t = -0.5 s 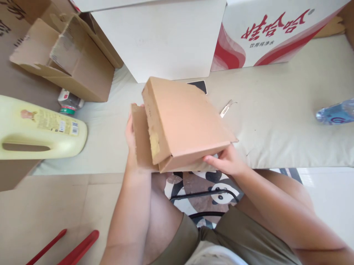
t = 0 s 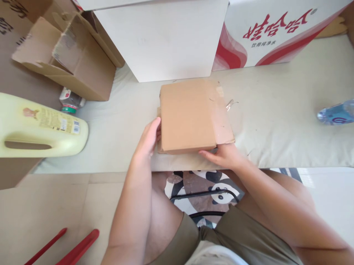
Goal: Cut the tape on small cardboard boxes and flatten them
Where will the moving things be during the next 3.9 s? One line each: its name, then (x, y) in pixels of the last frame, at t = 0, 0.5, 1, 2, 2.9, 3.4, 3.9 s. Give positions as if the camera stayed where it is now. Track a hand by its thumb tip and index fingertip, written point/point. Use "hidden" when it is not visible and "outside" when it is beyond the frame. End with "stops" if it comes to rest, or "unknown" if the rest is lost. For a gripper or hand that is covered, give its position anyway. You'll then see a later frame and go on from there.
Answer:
small brown cardboard box: (191, 116) (188, 109) (190, 109) (182, 125) hidden hidden outside
left hand: (159, 116)/(165, 121) (138, 113)/(153, 111) (142, 112)/(154, 116) (144, 119)/(146, 122) (119, 113)/(134, 114) (125, 113)/(137, 113) (125, 111)/(137, 113)
right hand: (201, 150)/(200, 130) (206, 141)/(211, 134) (221, 128)/(221, 127) (231, 124)/(232, 134) unknown

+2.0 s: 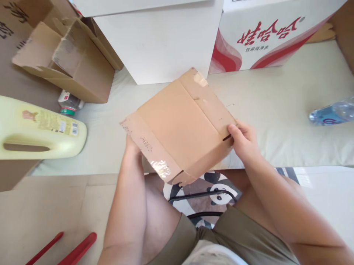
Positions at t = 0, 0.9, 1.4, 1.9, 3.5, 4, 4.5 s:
small brown cardboard box: (180, 127) hidden hidden (346, 6) stops
left hand: (143, 121)/(144, 124) (118, 115)/(132, 116) (123, 115)/(135, 116) (123, 114)/(136, 115) (135, 106)/(142, 112) (135, 106)/(145, 110) (114, 115)/(121, 118)

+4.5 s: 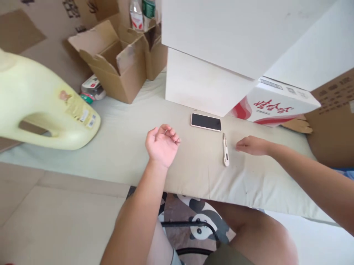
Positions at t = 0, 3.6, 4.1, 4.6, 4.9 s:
small cardboard box with torn flaps: (113, 65) (218, 143) (210, 142) (202, 140) (199, 138)
left hand: (157, 125)/(166, 130) (168, 144)/(195, 137) (170, 150)/(196, 136) (177, 144)/(194, 135) (179, 139)/(194, 135)
right hand: (235, 146)/(242, 151) outside outside outside (234, 239)/(232, 241)

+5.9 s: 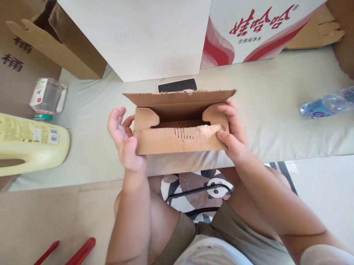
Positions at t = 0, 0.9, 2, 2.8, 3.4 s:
small cardboard box with torn flaps: (180, 124) (181, 127) (166, 100) (184, 109) (171, 127)
left hand: (136, 141)/(118, 111) (139, 133)/(144, 122) (136, 123)/(142, 124) (175, 138)/(172, 143) (122, 125)/(125, 108)
right hand: (217, 133)/(222, 102) (218, 131)/(213, 122) (197, 155)/(194, 123) (209, 148)/(199, 134) (219, 163)/(210, 153)

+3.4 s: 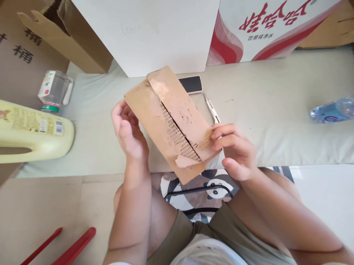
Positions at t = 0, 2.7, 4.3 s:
small cardboard box with torn flaps: (173, 124) (186, 91) (182, 105)
left hand: (123, 119)/(128, 102) (157, 118)/(167, 125) (160, 128)/(165, 110)
right hand: (220, 163)/(211, 153) (206, 160)/(212, 117) (201, 155)/(199, 130)

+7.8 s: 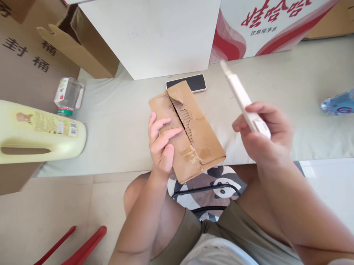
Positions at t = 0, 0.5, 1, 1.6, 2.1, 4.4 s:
white utility knife: (244, 102) (253, 124) (270, 169) (259, 205) (261, 202) hidden

